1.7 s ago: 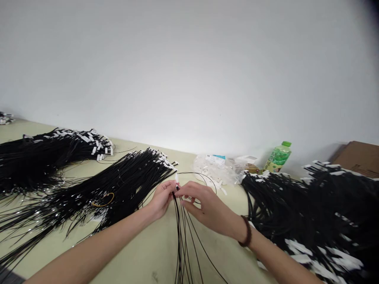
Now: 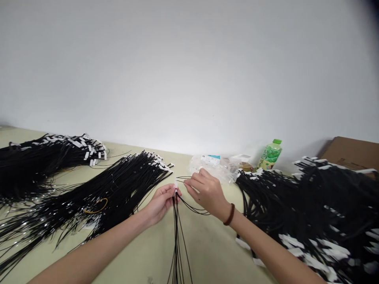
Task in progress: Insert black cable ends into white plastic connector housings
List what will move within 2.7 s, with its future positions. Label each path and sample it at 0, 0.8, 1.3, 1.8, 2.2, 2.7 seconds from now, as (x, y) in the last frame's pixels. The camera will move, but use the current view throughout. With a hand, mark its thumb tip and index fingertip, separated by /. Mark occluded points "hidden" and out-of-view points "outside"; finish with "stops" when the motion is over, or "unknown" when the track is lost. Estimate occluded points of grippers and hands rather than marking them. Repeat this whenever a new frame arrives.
white plastic connector housing: (176, 183) (175, 183) (175, 183) (178, 184) (182, 188) (183, 192)
left hand: (177, 187)/(178, 192) (178, 188)/(177, 192) (178, 188)/(177, 192) (179, 189)/(179, 195) (180, 191)/(180, 198) (181, 193)/(181, 199)
right hand: (188, 184)/(187, 185) (188, 188)/(187, 189) (188, 189)/(186, 191) (186, 188)/(187, 191) (188, 192)/(186, 194) (190, 194)/(188, 198)

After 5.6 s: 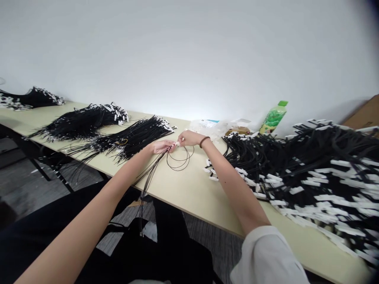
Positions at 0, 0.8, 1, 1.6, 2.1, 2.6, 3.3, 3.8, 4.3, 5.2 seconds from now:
bunch of thin black cables: (166, 155) (165, 156) (165, 153) (172, 162) (177, 163) (178, 165) (179, 167) (179, 167) (178, 168) (176, 166)
white plastic connector housing: (177, 144) (176, 144) (175, 144) (181, 154) (187, 153) (188, 155) (187, 157) stops
right hand: (181, 146)/(181, 146) (181, 146)/(180, 147) (180, 145)/(178, 146) (183, 158)/(182, 157) (194, 160)/(193, 161) (195, 161)/(194, 163) (195, 160)/(194, 162) (195, 159)/(194, 161) (193, 161)/(191, 163) (192, 160)/(190, 163)

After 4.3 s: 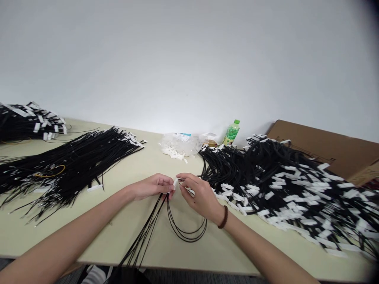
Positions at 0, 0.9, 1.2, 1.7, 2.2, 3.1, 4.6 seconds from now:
bunch of thin black cables: (164, 201) (162, 200) (161, 200) (158, 201) stops
white plastic connector housing: (175, 183) (174, 185) (173, 187) (173, 190) stops
right hand: (184, 187)/(182, 190) (183, 187)/(182, 192) (182, 188)/(182, 193) (183, 190)/(181, 195) (183, 192)/(175, 194) (182, 192)/(174, 192) (182, 193)/(176, 195)

